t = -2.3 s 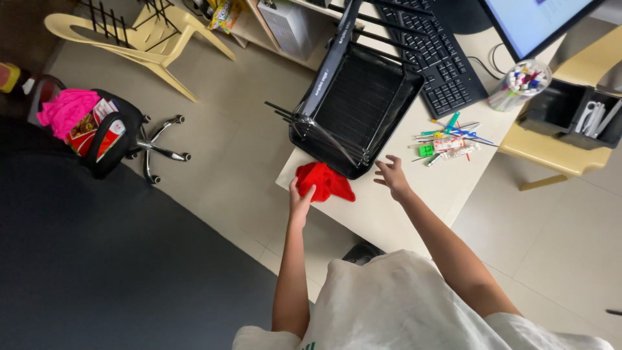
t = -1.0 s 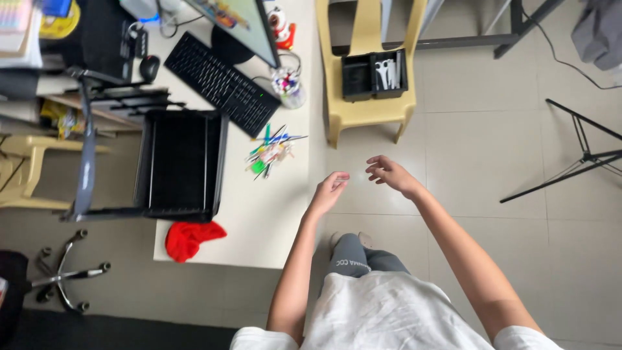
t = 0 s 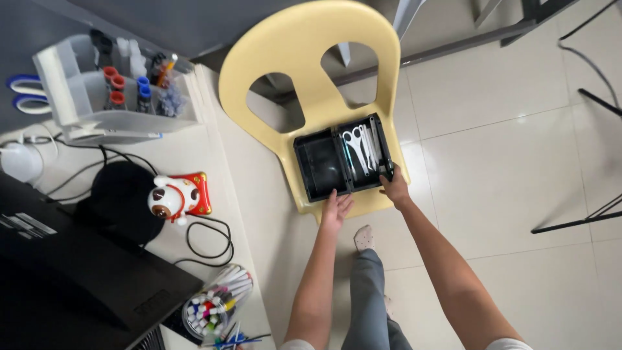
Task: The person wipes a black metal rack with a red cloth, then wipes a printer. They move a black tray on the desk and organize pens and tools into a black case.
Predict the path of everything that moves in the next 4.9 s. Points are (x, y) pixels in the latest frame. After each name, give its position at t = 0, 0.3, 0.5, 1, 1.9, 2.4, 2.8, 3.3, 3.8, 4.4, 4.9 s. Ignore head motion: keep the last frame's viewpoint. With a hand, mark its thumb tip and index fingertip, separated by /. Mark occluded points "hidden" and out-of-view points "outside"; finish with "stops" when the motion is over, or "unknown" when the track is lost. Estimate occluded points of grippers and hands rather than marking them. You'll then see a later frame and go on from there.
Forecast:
black plastic case: (343, 157) (350, 151) (347, 174) outside outside outside outside outside outside stops
clear tub of markers: (216, 305) (216, 305) (216, 305) (216, 305) (216, 305) (216, 305) outside outside outside outside outside
small red and white box: (208, 293) (208, 293) (208, 293) (208, 293) (208, 293) (208, 293) (208, 293) (208, 293) (208, 293) (215, 341) outside
left hand: (334, 189)/(341, 192) (333, 184)/(335, 181) (321, 195)/(321, 193) (288, 291)/(288, 282) outside outside outside outside outside outside outside
right hand: (380, 177)/(389, 162) (394, 178)/(394, 166) (391, 198)/(395, 187) (383, 240)/(374, 221) outside (285, 318)/(282, 305) (244, 276)/(201, 252) outside outside (242, 313)/(223, 311) (230, 349)/(223, 343)

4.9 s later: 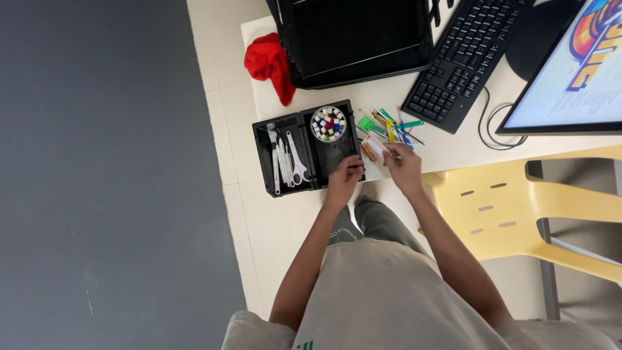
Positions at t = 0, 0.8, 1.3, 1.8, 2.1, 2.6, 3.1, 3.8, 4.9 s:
small red and white box: (375, 148) (346, 162) (350, 161) (373, 192) stops
green pencil sharpener: (365, 124) (365, 124) (365, 124) (365, 124) (365, 124) (365, 124) (373, 128) (335, 161) (348, 188)
yellow plastic strip: (391, 132) (391, 132) (391, 132) (385, 135) (372, 131) (331, 158) (319, 174) (323, 179) (333, 170)
left hand: (360, 168)/(361, 160) (345, 164)/(345, 159) (351, 161)/(346, 158) (346, 167)/(341, 161) (346, 172)/(346, 166) (341, 161)/(342, 162) (334, 178)/(336, 176) (331, 182)/(333, 179) (338, 175)/(343, 178)
right hand: (385, 153)/(386, 145) (356, 180)/(351, 167) (388, 168)/(382, 157) (389, 148)/(394, 140) (385, 142)/(387, 139) (365, 143)/(358, 131) (372, 139)/(377, 123) (345, 178)/(340, 169) (374, 149)/(378, 146)

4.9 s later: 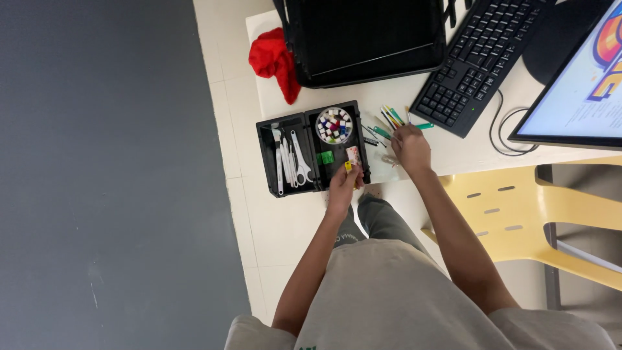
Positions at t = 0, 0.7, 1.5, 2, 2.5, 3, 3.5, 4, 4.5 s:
white scissors: (300, 161) (324, 178) (321, 179) (319, 178) (320, 177) (329, 174) (333, 177) (334, 183) (331, 185)
bunch of white craft tools: (286, 163) (311, 180) (312, 179) (311, 174) (313, 175) (320, 173) (326, 176) (327, 182) (326, 186)
left hand: (355, 167)/(360, 171) (335, 184)/(340, 174) (337, 186)/(344, 162) (330, 182)/(341, 170) (331, 183)/(337, 176) (333, 181)/(337, 173) (326, 182)/(328, 182) (323, 185)/(323, 189) (323, 181)/(323, 184)
right hand: (393, 141)/(397, 137) (346, 195)/(345, 185) (350, 190)/(348, 172) (348, 192)/(345, 178) (349, 196)/(344, 182) (343, 181)/(344, 176) (344, 186)/(344, 181) (339, 195)/(343, 187) (333, 198)/(339, 185)

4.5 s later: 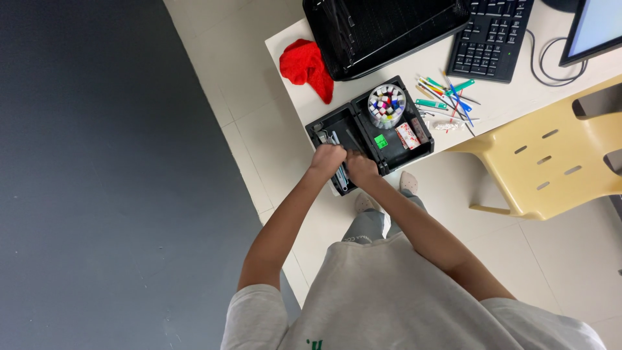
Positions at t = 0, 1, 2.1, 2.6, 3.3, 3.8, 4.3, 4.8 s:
white scissors: (338, 144) (340, 139) (335, 132) (333, 134) (336, 142) (337, 145) (325, 142) (319, 139)
bunch of white craft tools: (332, 144) (335, 143) (328, 134) (327, 138) (328, 145) (326, 147) (316, 141) (312, 138)
left hand: (336, 156)/(337, 159) (328, 135)/(329, 127) (339, 154)/(342, 156) (337, 152)/(339, 154) (341, 168)/(346, 162) (322, 173)/(324, 169) (322, 162)/(324, 158) (315, 159)/(317, 154)
right hand: (351, 169)/(352, 155) (342, 163)/(341, 158) (348, 148)/(349, 132) (346, 154)/(342, 139) (350, 172)/(345, 171) (338, 169)/(339, 153) (337, 163)/(332, 150) (338, 155)/(329, 145)

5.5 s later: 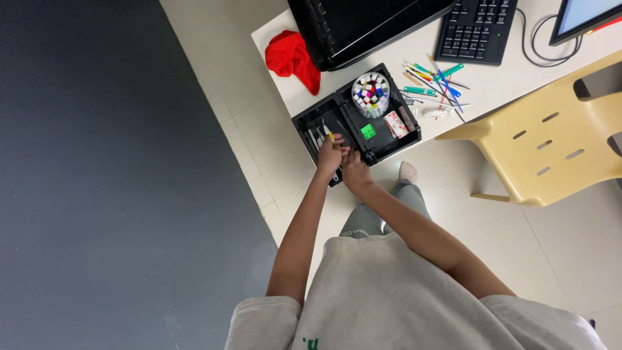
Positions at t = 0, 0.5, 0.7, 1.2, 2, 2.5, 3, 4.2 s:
yellow plastic strip: (332, 138) (325, 163) (342, 173) (415, 153) (413, 157) (419, 160) hidden hidden
blue paintbrush: (446, 86) (446, 86) (446, 86) (479, 120) (455, 130) (458, 124) (480, 126) hidden
left hand: (336, 141)/(339, 135) (330, 165)/(336, 160) (347, 175)/(352, 168) (429, 152)/(415, 134) (406, 145)/(414, 143) (413, 147)/(421, 143) (417, 148)/(428, 154) (355, 175)/(353, 171)
right hand: (348, 167)/(350, 149) (379, 196)/(367, 183) (428, 164)/(421, 157) (443, 144)/(446, 141) (433, 131)/(431, 124) (426, 139)/(428, 129) (413, 134)/(411, 138) (387, 176)/(380, 170)

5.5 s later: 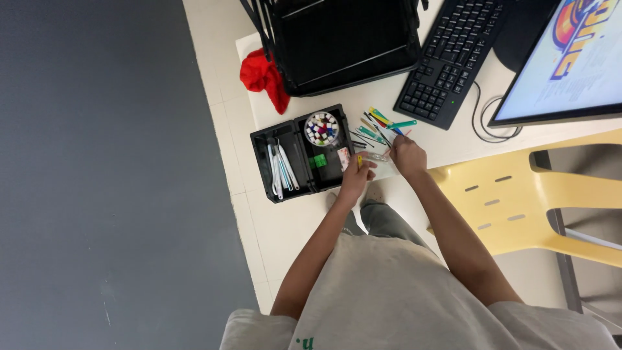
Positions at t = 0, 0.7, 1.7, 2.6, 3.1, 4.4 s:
yellow plastic strip: (360, 161) (377, 149) (390, 166) stops
thin white sticks: (387, 139) (379, 141) (370, 155) (357, 147) (361, 151) (355, 137)
left hand: (366, 160)/(370, 154) (383, 144)/(381, 142) (372, 148)/(380, 152) (360, 145)/(370, 145) (367, 150)/(374, 150) (355, 135)/(362, 136)
right hand: (393, 149)/(397, 147) (388, 158)/(387, 156) (387, 135)/(389, 132) (382, 144)/(378, 137) (374, 135)/(378, 131) (373, 150)/(370, 143)

